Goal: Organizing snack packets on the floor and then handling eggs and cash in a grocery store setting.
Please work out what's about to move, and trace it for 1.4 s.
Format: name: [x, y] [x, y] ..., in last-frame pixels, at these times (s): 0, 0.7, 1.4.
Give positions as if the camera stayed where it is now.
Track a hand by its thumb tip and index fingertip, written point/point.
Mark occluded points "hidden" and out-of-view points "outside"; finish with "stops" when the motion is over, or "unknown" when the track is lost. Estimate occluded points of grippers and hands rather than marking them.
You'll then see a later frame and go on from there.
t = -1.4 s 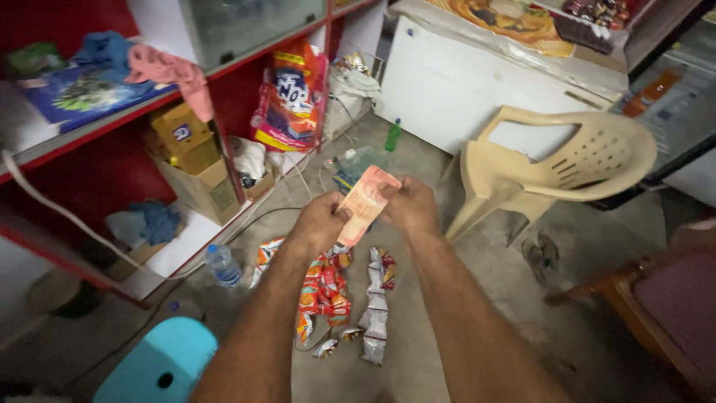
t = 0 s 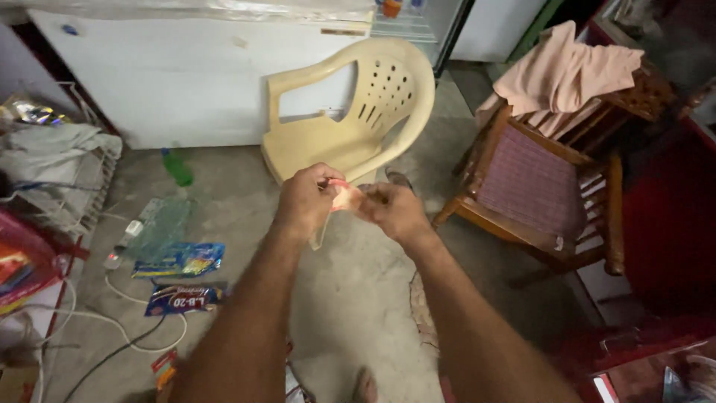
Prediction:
orange-pink banknotes: [342, 199] [421, 130] [578, 213]
left hand: [336, 188]/[340, 179] [424, 107]/[425, 98] [583, 208]/[578, 210]
right hand: [354, 201]/[361, 198] [434, 122]/[433, 128] [576, 208]/[579, 211]

